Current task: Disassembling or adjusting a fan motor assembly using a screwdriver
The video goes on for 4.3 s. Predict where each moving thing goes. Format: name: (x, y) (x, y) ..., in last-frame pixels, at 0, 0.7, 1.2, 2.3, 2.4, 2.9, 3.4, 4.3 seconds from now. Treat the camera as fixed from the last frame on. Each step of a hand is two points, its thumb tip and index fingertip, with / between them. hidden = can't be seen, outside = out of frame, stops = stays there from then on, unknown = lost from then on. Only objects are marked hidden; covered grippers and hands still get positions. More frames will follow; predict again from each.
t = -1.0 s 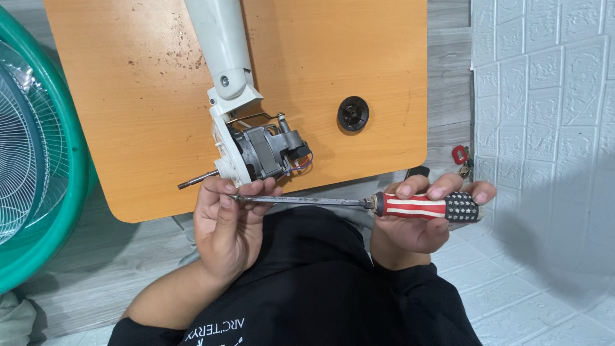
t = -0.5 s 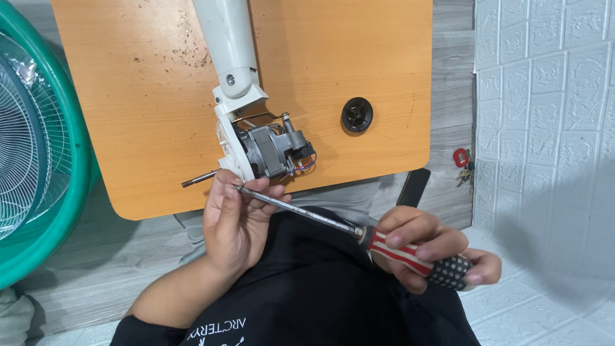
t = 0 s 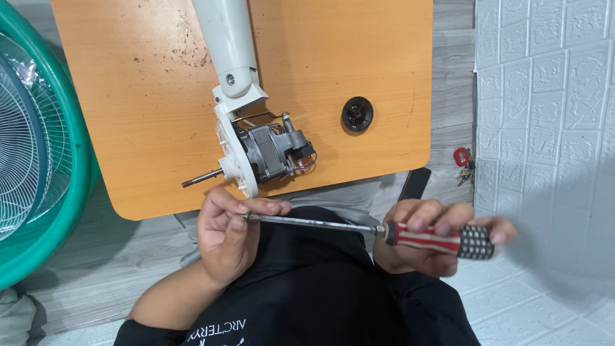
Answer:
screwdriver with American flag handle: (389, 233) (394, 215) (398, 208) (397, 205) (396, 205) (395, 203) (393, 199) (347, 141)
left hand: (237, 221)/(241, 210) (259, 244)/(247, 232) (262, 197)/(196, 139) (239, 212)/(225, 100) (239, 204)/(225, 96) (221, 173)/(210, 83) (212, 103)/(209, 67) (254, 204)/(206, 122)
right hand: (444, 262)/(500, 239) (461, 227)/(492, 195) (467, 216)/(493, 183) (472, 209)/(491, 180) (470, 210)/(490, 181) (466, 206)/(486, 171) (463, 203)/(478, 163) (404, 127)/(413, 105)

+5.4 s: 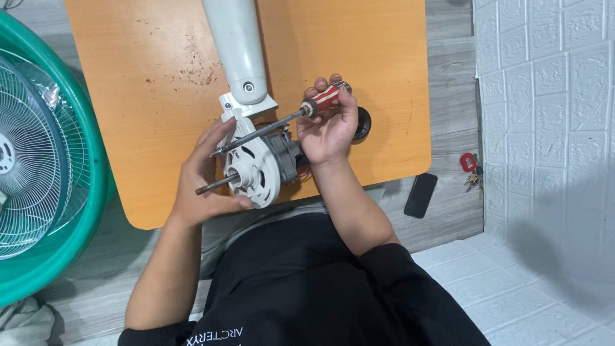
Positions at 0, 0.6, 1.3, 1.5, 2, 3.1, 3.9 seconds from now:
screwdriver with American flag handle: (307, 109) (318, 108) (328, 116) (339, 118) (325, 122) (425, 123) (346, 153)
fan motor assembly with white stand: (250, 111) (276, 103) (289, 101) (293, 101) stops
left hand: (260, 213)/(234, 122) (293, 173)/(272, 108) (310, 196)/(294, 104) (308, 201)/(294, 102) (311, 198)/(299, 112) (306, 192)/(299, 111) (310, 189)/(299, 111)
right hand: (345, 87)/(339, 77) (353, 91)/(347, 82) (360, 99)/(358, 85) (372, 101)/(368, 85) (352, 103)/(345, 87) (517, 104)/(572, 57) (333, 193)/(340, 140)

